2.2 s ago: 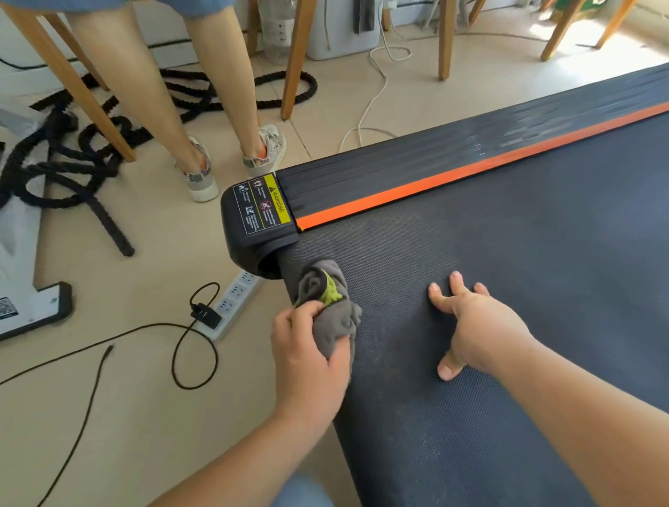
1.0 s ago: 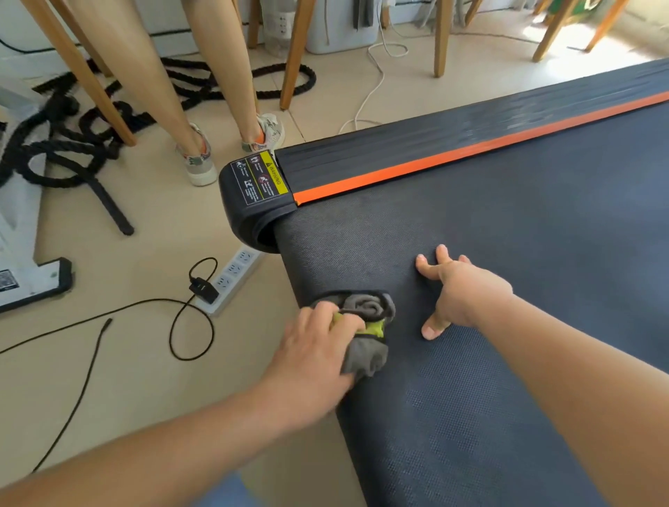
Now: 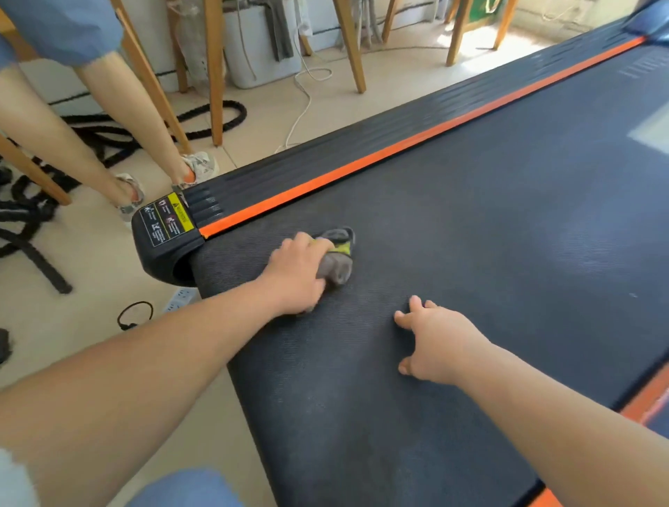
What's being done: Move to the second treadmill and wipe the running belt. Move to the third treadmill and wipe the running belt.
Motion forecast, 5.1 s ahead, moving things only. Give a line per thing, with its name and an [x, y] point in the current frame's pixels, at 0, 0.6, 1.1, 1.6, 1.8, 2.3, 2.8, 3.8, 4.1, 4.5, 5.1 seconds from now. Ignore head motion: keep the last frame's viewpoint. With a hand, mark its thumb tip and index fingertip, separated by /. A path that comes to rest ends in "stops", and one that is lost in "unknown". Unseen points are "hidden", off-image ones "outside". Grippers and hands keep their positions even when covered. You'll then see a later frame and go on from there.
gray and green cleaning cloth: [329, 261] [362, 255] [412, 328] [349, 375] [269, 306] [313, 357] [337, 475] hidden hidden hidden hidden
left hand: [321, 280]/[327, 248] [383, 286]/[372, 256] [416, 367]/[423, 325] [346, 419]/[359, 370] [274, 331]/[258, 296] [316, 392]/[301, 354] outside/[336, 498] unknown
right hand: [401, 363]/[394, 314] [424, 292]/[429, 290] [445, 275]/[454, 288] [362, 309]/[363, 309] [373, 341]/[377, 330] [378, 504]/[385, 448] [393, 477]/[395, 448] unknown

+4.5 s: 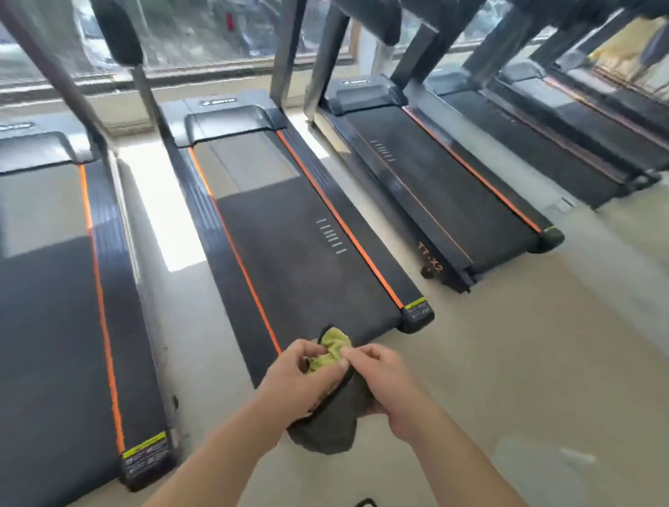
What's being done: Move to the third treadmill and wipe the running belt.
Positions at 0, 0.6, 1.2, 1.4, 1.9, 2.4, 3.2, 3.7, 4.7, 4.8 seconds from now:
gray and green cleaning cloth: [331, 395] [538, 314] [602, 200] [605, 170] [575, 128] [521, 81] [501, 106] [476, 141] [396, 144] [393, 141]
left hand: [348, 359]/[331, 354] [561, 301]/[540, 277] [611, 194]/[595, 195] [601, 171]/[595, 165] [584, 123]/[568, 120] [530, 77]/[518, 80] [504, 97]/[493, 98] [483, 143]/[481, 143] [400, 140]/[398, 142] [398, 136]/[397, 138]
right hand: [337, 354]/[344, 362] [561, 293]/[555, 298] [609, 187]/[613, 191] [606, 163]/[613, 162] [579, 115]/[579, 115] [527, 69]/[526, 73] [510, 106]/[510, 107] [487, 145]/[478, 142] [404, 141]/[403, 141] [399, 137]/[397, 137]

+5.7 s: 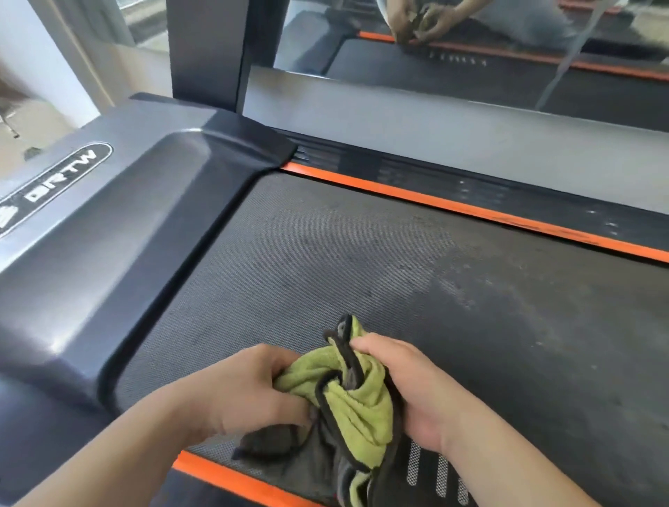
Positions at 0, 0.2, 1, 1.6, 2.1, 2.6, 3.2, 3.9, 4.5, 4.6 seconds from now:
gray and green cleaning cloth: [334, 410] [390, 395] [379, 356] [328, 355] [315, 350] [315, 355] [304, 359] [266, 380] [238, 360] [248, 355]
left hand: [310, 418]/[303, 399] [380, 359]/[363, 352] [297, 428]/[278, 305] [297, 427]/[279, 305] [297, 428]/[277, 306] [295, 426]/[277, 306] [279, 406]/[266, 317] [218, 394]/[213, 338] [188, 384]/[187, 348] [181, 382]/[175, 345]
right hand: [346, 347]/[332, 363] [427, 319]/[429, 313] [370, 381]/[358, 339] [346, 393]/[324, 360] [325, 391]/[310, 361] [331, 399]/[313, 363] [304, 399]/[296, 364] [277, 431]/[258, 398] [244, 407]/[230, 371] [272, 388]/[247, 358]

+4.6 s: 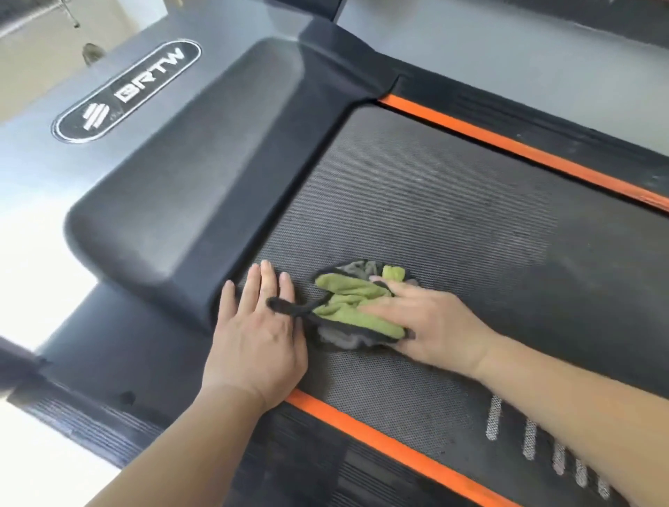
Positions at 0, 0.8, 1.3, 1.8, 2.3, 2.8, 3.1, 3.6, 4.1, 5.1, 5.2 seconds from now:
gray and green cleaning cloth: [358, 305] [367, 231] [355, 242] [364, 246] [354, 309] [306, 337] [334, 220] [352, 200] [349, 216] [326, 252] [281, 302]
left hand: [293, 323]/[278, 284] [294, 327]/[283, 287] [287, 328]/[282, 283] [291, 327]/[288, 283] [263, 360]/[250, 321] [264, 364]/[252, 327] [263, 363]/[247, 318] [264, 366]/[246, 315] [266, 367]/[253, 328] [267, 366]/[255, 336] [266, 365]/[252, 362]
right hand: [381, 343]/[359, 309] [341, 261]/[363, 260] [326, 271]/[349, 270] [338, 274]/[356, 270] [351, 349]/[359, 333] [324, 383]/[318, 366] [320, 248]/[333, 238] [328, 223]/[346, 221] [329, 245]/[341, 234] [302, 292]/[311, 274] [286, 349]/[278, 318]

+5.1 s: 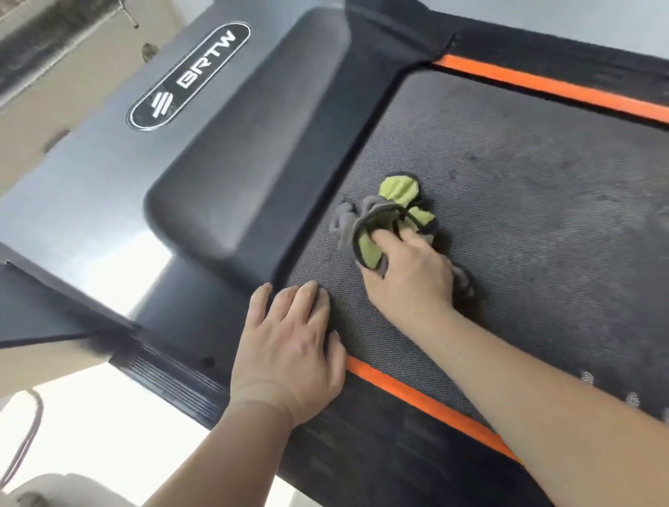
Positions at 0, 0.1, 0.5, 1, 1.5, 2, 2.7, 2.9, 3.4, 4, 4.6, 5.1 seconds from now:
gray and green cleaning cloth: [387, 224] [343, 275] [394, 220] [379, 237] [394, 329] [370, 305] [450, 324] [363, 271] [542, 377] [553, 377] [489, 360] [495, 357]
left hand: [333, 338]/[318, 309] [332, 337]/[317, 335] [334, 340]/[318, 308] [334, 340]/[320, 309] [317, 348]/[291, 308] [316, 354]/[292, 304] [314, 352]/[290, 302] [316, 352]/[291, 303] [316, 357]/[298, 320] [427, 368]/[402, 318] stops
right hand: [363, 265]/[371, 248] [350, 322]/[341, 291] [376, 266]/[381, 240] [369, 280]/[373, 257] [408, 378]/[391, 339] [387, 340]/[368, 318] [457, 363]/[441, 331] [362, 309]/[353, 286] [545, 429]/[549, 376] [588, 424]/[565, 379] [512, 407]/[493, 375] [532, 398]/[508, 366]

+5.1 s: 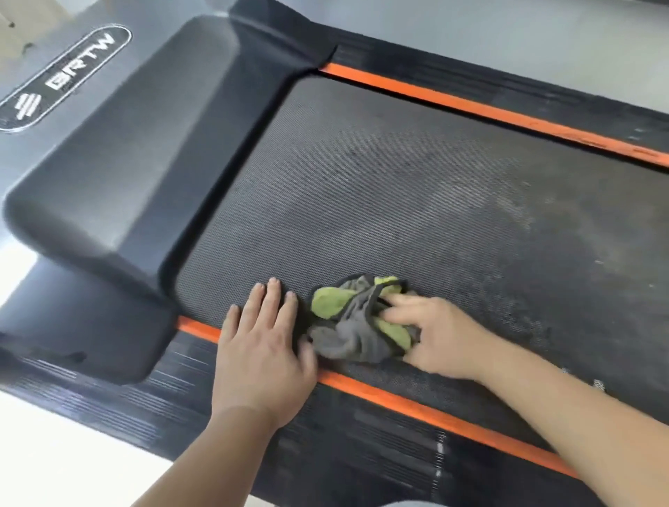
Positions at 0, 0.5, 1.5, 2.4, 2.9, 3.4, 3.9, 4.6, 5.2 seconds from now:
gray and green cleaning cloth: [360, 320] [399, 278] [355, 337] [346, 340] [375, 345] [458, 380] [371, 353] [455, 374] [421, 363]
right hand: [391, 350]/[366, 325] [421, 307]/[410, 282] [348, 381]/[334, 341] [346, 374]/[329, 327] [354, 385]/[339, 339] [453, 424]/[436, 377] [384, 404]/[352, 361] [467, 438]/[475, 401] [428, 410]/[431, 391]

